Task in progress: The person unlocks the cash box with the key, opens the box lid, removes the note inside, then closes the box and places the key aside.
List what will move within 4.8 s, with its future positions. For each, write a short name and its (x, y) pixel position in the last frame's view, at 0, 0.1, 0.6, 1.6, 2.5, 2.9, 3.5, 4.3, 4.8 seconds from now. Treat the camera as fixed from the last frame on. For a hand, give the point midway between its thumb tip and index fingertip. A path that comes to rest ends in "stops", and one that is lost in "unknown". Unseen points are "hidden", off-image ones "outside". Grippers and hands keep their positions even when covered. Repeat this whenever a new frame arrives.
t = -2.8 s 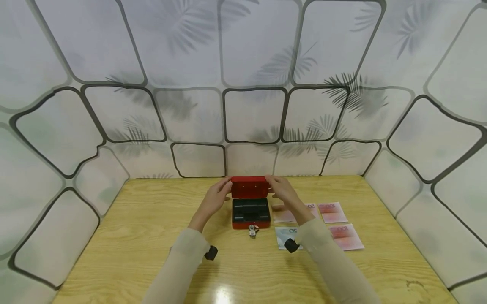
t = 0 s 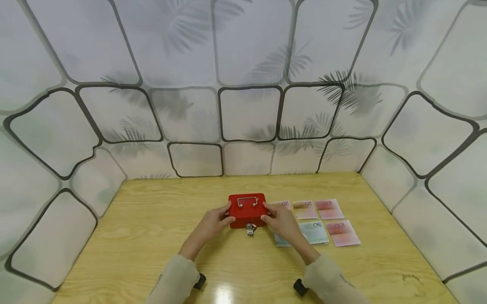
right hand: (262, 209) (262, 209) (264, 213) (250, 236) stops

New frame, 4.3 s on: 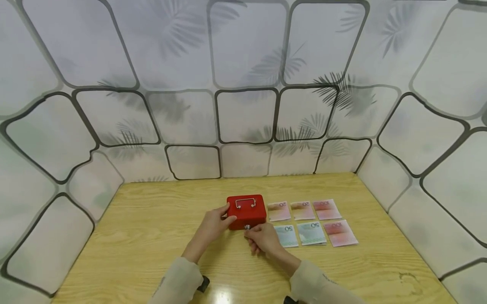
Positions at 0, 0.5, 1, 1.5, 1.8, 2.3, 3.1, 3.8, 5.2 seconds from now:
small silver keys: (247, 231) (248, 231) (248, 230) (248, 230) (248, 231) (248, 230) (248, 231) (244, 241) hidden
right hand: (245, 236) (246, 238) (249, 236) (249, 237) (249, 238) (249, 238) (249, 238) (248, 245) unknown

